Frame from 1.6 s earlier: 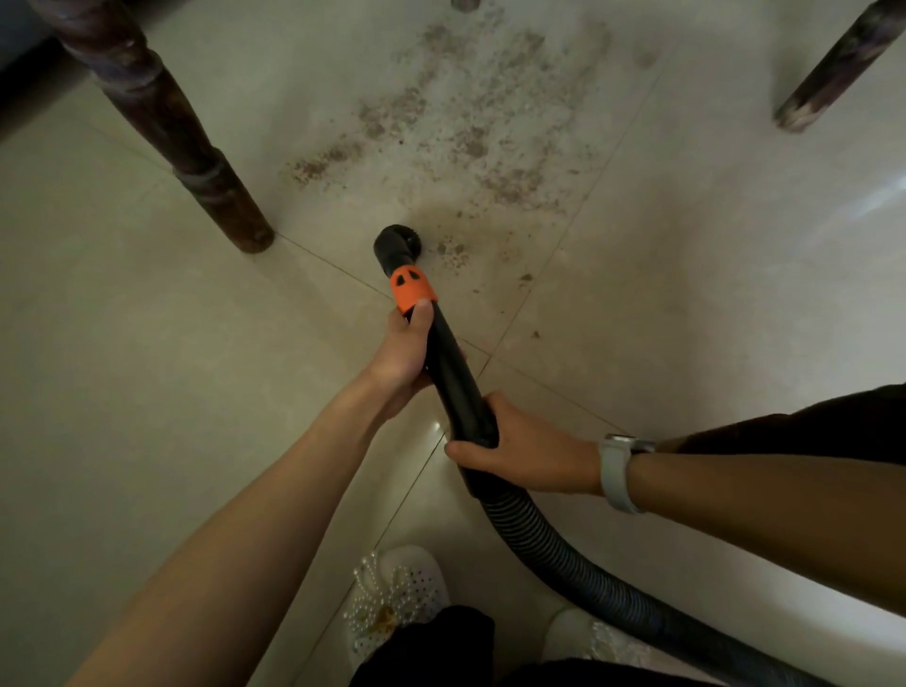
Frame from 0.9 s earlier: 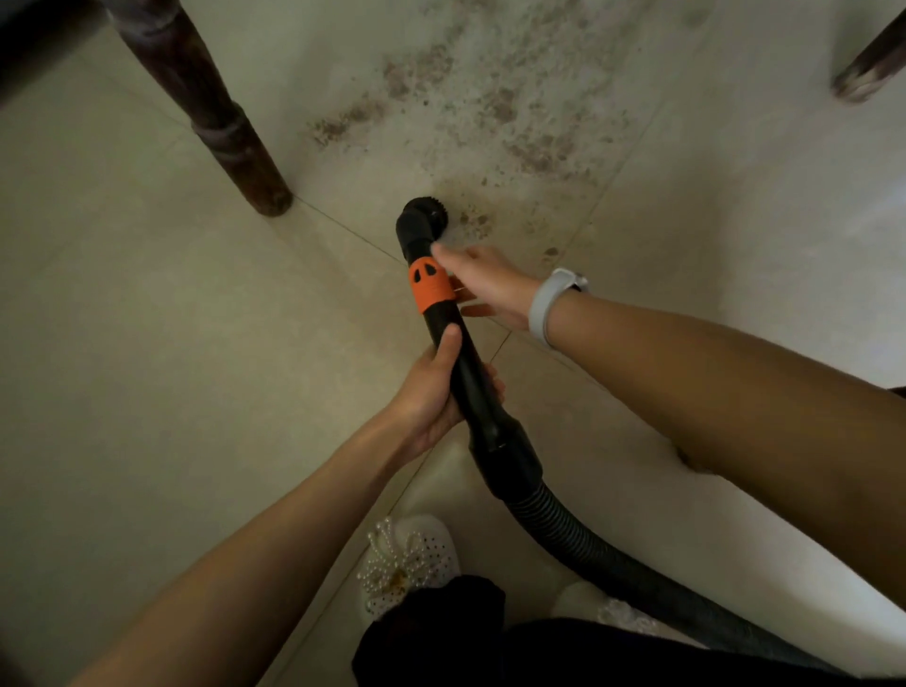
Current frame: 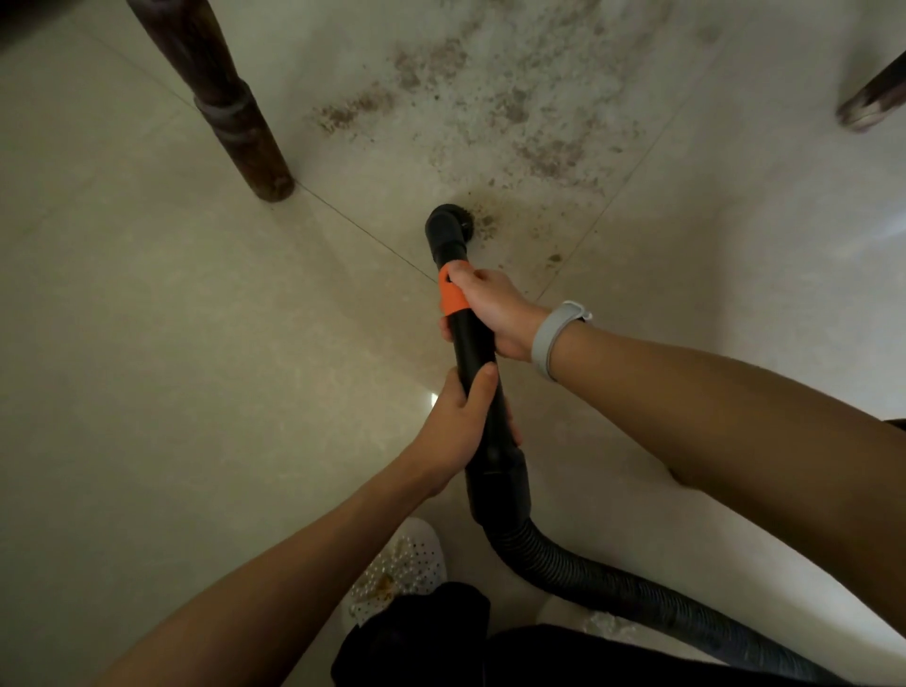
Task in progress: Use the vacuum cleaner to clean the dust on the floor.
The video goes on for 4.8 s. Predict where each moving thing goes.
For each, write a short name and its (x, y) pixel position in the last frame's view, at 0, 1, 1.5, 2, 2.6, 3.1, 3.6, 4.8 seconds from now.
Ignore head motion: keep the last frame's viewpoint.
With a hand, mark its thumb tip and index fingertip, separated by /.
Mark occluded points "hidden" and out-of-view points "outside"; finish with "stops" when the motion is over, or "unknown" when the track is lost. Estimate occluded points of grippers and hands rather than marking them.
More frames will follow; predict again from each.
black vacuum hose and nozzle with orange collar: (464, 323) (548, 375) (579, 367) (623, 405) (659, 449) (704, 479) (631, 447) (631, 315)
left hand: (494, 362)/(497, 376) (595, 422)/(595, 422) (455, 420)/(442, 384) (462, 445)/(450, 376) (497, 423)/(483, 352) (502, 432)/(488, 364) (466, 461)/(450, 392) (429, 419)/(415, 348)
right hand: (442, 268)/(443, 289) (520, 326)/(527, 353) (547, 363)/(565, 318) (591, 397)/(605, 376) (630, 443)/(644, 410) (669, 474)/(677, 441) (597, 449)/(600, 422) (600, 304)/(612, 312)

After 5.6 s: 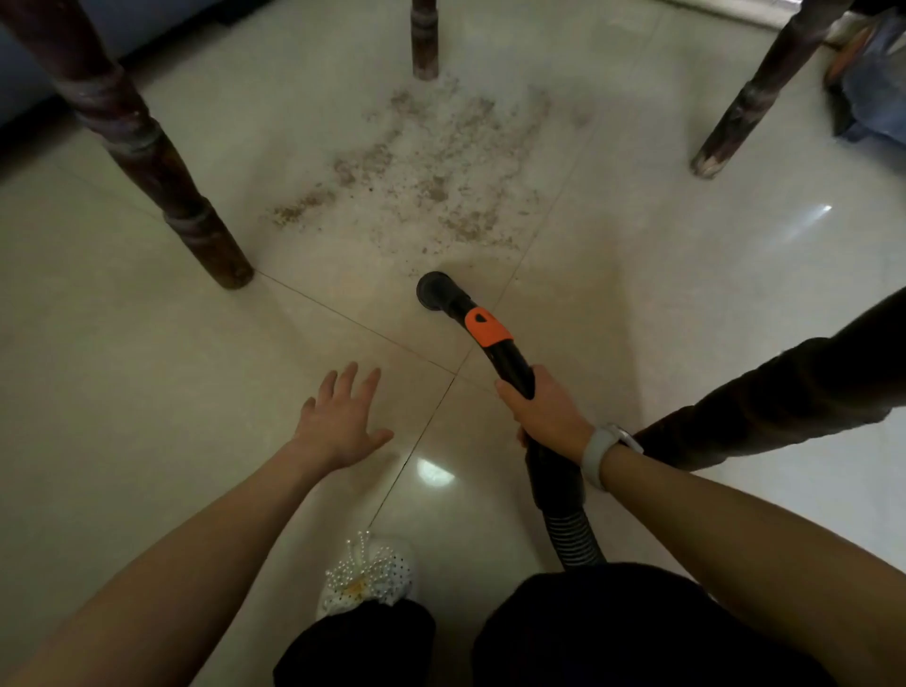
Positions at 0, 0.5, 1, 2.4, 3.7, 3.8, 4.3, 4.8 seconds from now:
black vacuum hose and nozzle with orange collar: (503, 353) (495, 344) (482, 343) (435, 294) (292, 250) (282, 244) (298, 234) (321, 320)
left hand: (392, 426)/(373, 361) (397, 411)/(376, 354) (374, 425)/(354, 372) (342, 410)/(334, 357) (318, 390)/(285, 325) (318, 390)/(286, 324) (318, 390)/(285, 322) (312, 383)/(274, 336)
right hand: (494, 381)/(510, 383) (487, 372)/(504, 379) (474, 370)/(492, 376) (428, 319)/(449, 321) (286, 273)/(309, 275) (276, 264)/(300, 266) (293, 257)/(313, 261) (318, 347)/(338, 345)

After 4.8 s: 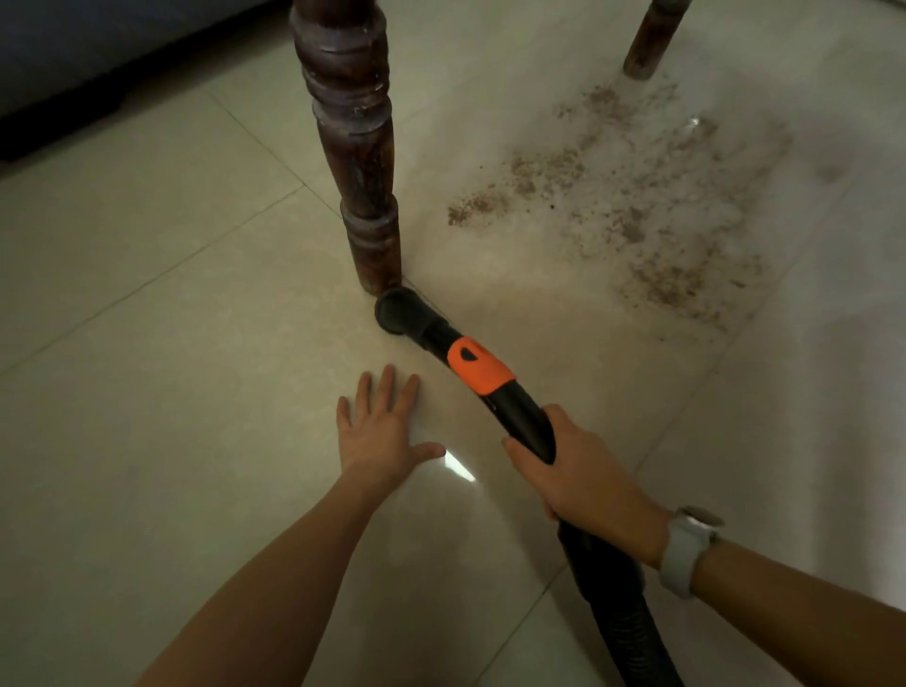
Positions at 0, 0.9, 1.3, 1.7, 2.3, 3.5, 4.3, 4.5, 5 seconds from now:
black vacuum hose and nozzle with orange collar: (507, 398) (447, 367) (489, 393) (534, 366) (474, 367) (504, 223) (514, 242) (544, 296) (517, 224)
left hand: (445, 440)/(412, 368) (420, 451)/(386, 381) (420, 451)/(387, 381) (418, 451)/(389, 378) (420, 452)/(390, 378) (423, 459)/(413, 357) stops
right hand: (498, 436)/(522, 439) (439, 403)/(466, 391) (484, 431)/(514, 418) (529, 407)/(555, 405) (473, 409)/(498, 402) (493, 249)/(522, 253) (501, 271)/(528, 279) (526, 330)/(554, 336) (502, 248)/(528, 255)

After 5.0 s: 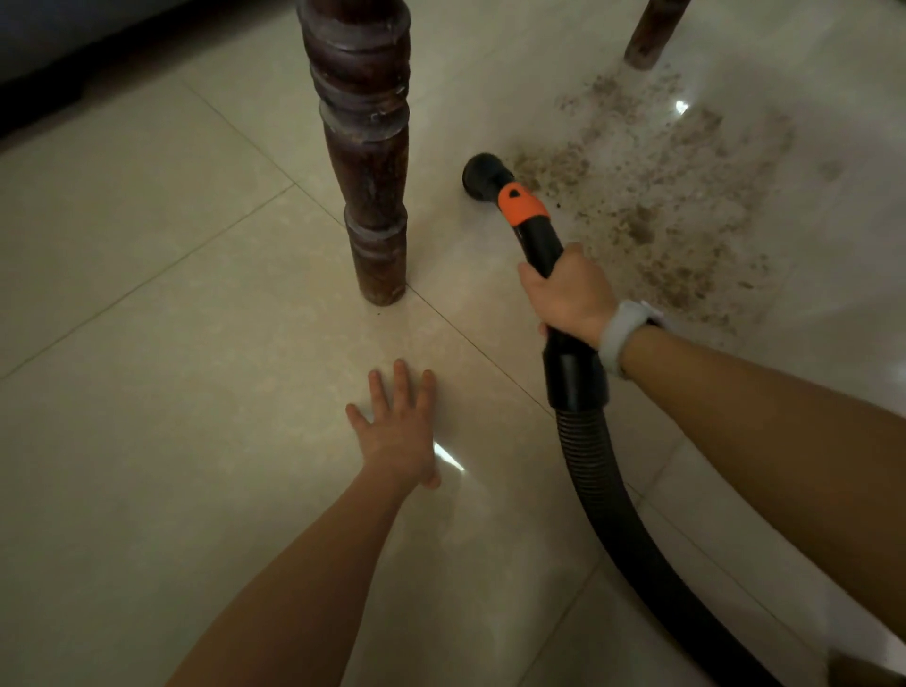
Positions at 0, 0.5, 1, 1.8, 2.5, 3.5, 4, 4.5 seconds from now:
black vacuum hose and nozzle with orange collar: (534, 231) (472, 180) (546, 206) (621, 302) (586, 182) (639, 228) (691, 376) (822, 493)
left hand: (433, 479)/(423, 368) (433, 476)/(424, 368) (432, 477)/(424, 366) (433, 477)/(424, 367) (433, 477)/(429, 359) (431, 475)/(428, 357) (452, 469)/(442, 402) (619, 521)/(588, 457)
right hand: (519, 258)/(543, 263) (460, 206)/(480, 216) (530, 231)/(548, 242) (598, 331)/(616, 341) (568, 202)/(582, 223) (614, 256)/(626, 281) (672, 409)/(687, 419) (796, 524)/(812, 538)

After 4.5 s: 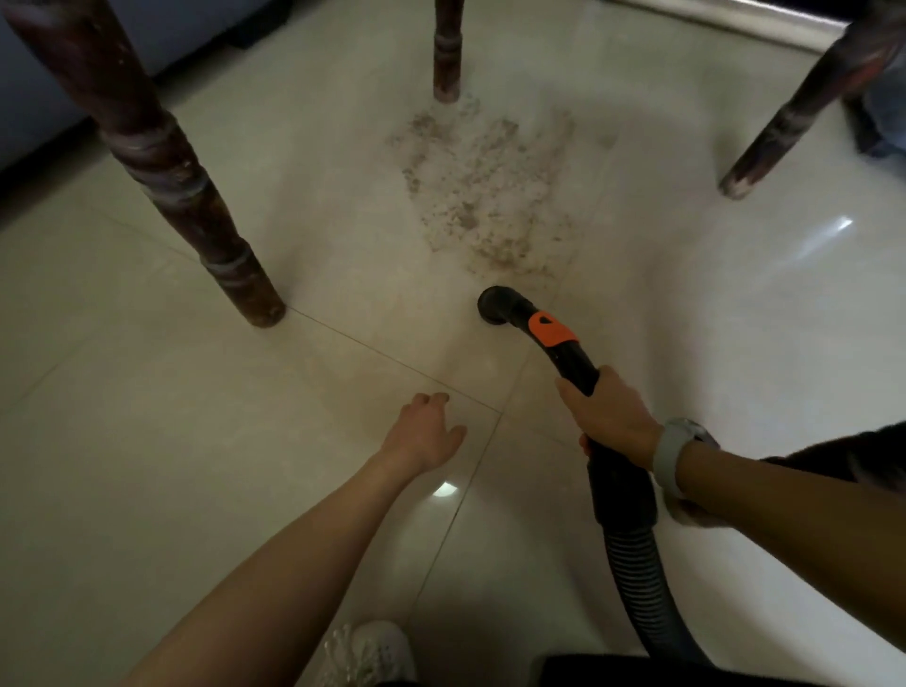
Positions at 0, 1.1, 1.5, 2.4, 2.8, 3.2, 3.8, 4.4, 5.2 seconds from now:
black vacuum hose and nozzle with orange collar: (568, 354) (540, 355) (506, 358) (447, 283) (500, 302) (539, 309) (609, 311) (551, 291) (448, 255)
left hand: (464, 426)/(442, 391) (556, 334)/(544, 349) (513, 341)/(503, 349) (454, 288)/(461, 306) (508, 311)/(510, 325) (547, 318)/(544, 331) (619, 335)/(615, 349) (561, 318)/(559, 331) (466, 282)/(443, 272)
right hand: (555, 379)/(575, 387) (528, 396)/(539, 413) (505, 469)/(533, 439) (454, 405)/(476, 408) (498, 430)/(518, 429) (538, 437)/(554, 438) (592, 433)/(606, 441) (540, 408)/(556, 416) (455, 366)/(475, 371)

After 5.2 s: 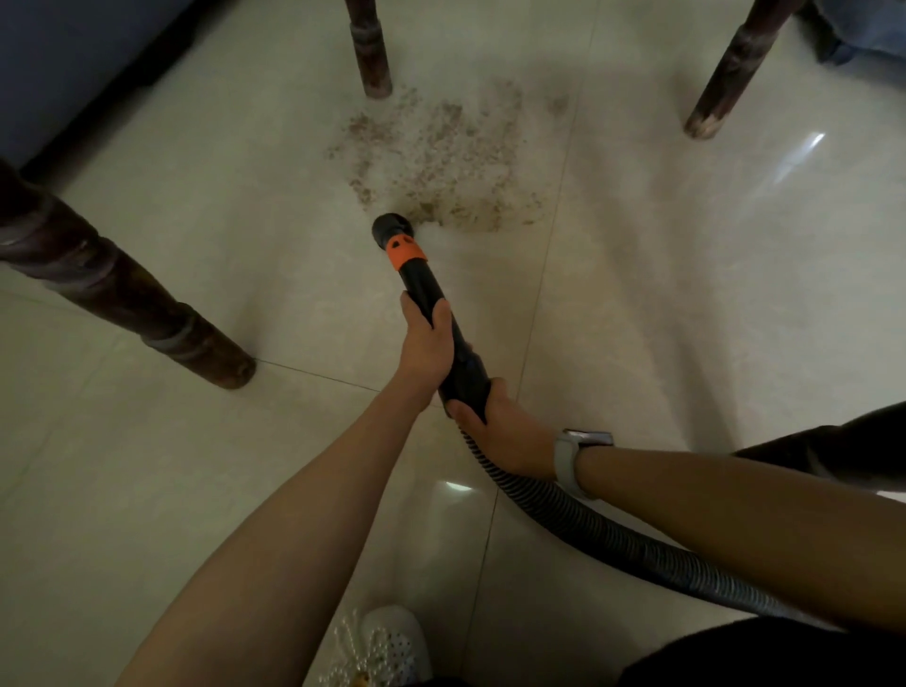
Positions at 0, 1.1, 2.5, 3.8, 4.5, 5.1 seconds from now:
black vacuum hose and nozzle with orange collar: (416, 273) (396, 265) (357, 255) (435, 235) (471, 258) (484, 234)
left hand: (442, 298)/(415, 290) (410, 271)/(399, 277) (373, 263)/(376, 274) (445, 241)/(445, 256) (483, 268)/(480, 280) (493, 240)/(492, 255)
right hand: (450, 396)/(473, 393) (441, 383)/(462, 380) (404, 366)/(426, 368) (453, 352)/(474, 356) (490, 385)/(512, 387) (499, 355)/(523, 361)

